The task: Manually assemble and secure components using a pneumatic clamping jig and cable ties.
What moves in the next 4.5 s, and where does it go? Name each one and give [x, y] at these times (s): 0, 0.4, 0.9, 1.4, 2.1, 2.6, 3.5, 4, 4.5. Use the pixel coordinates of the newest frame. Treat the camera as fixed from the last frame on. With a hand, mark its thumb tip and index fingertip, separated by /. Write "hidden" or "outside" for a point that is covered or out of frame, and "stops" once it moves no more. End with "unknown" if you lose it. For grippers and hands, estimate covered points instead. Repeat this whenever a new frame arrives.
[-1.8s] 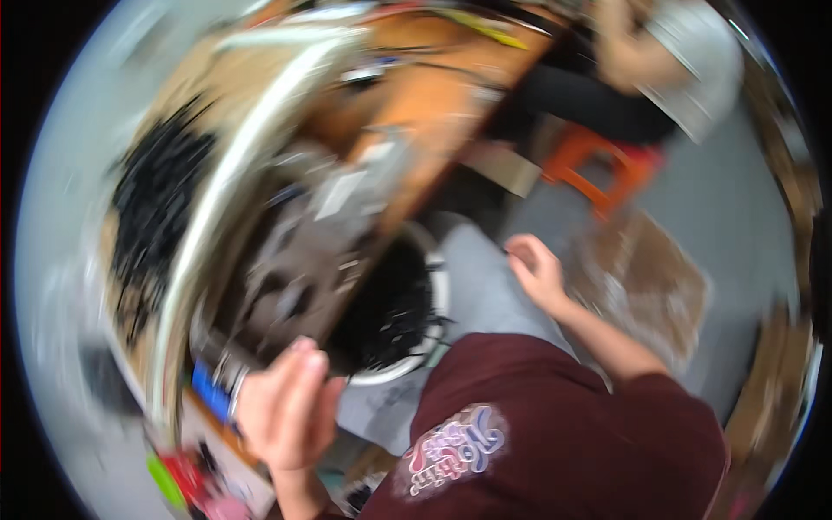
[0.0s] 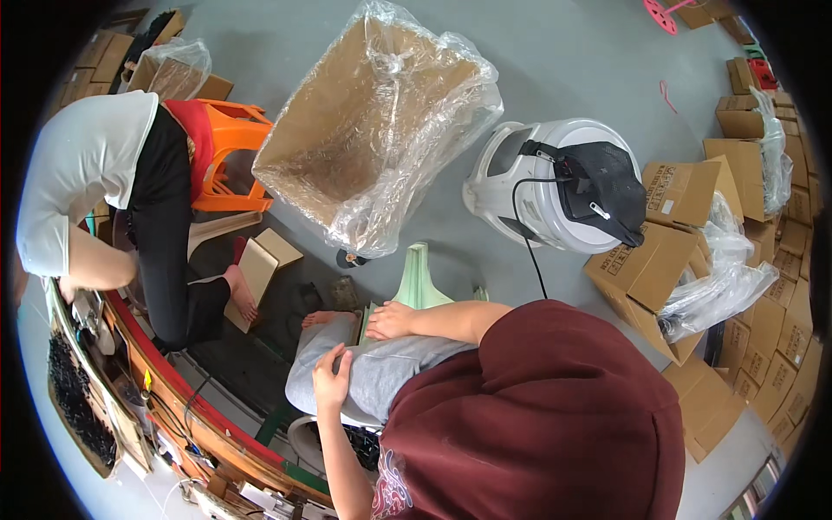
black zippered waist bag: [602, 190] [602, 190] [602, 190] [599, 178] [612, 182] [610, 182] [606, 186] [511, 297] [511, 297]
left hand: [348, 354]/[341, 346] [345, 356]/[341, 351] [338, 363]/[339, 358] [335, 366]/[339, 360] [335, 367]/[339, 361] [334, 368]/[337, 361] [333, 369]/[336, 363] [339, 367]/[340, 362] [377, 420]/[354, 416]
right hand: [368, 337]/[374, 331] [364, 334]/[373, 327] [508, 211]/[519, 195] [604, 184]/[632, 172] [647, 174]/[644, 177] [635, 173]/[647, 165] [649, 182]/[641, 169] [540, 167]/[533, 108] [377, 306]/[371, 301]

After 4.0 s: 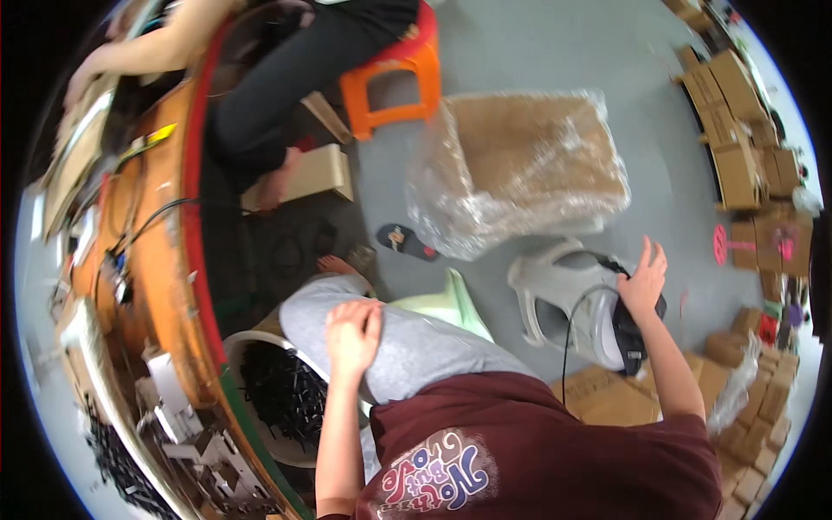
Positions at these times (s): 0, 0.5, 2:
left hand: [376, 312]/[376, 309] [369, 389]/[348, 371] [309, 519]/outside
right hand: [622, 280]/[647, 243] [419, 291]/[413, 283] [400, 232]/[394, 224]

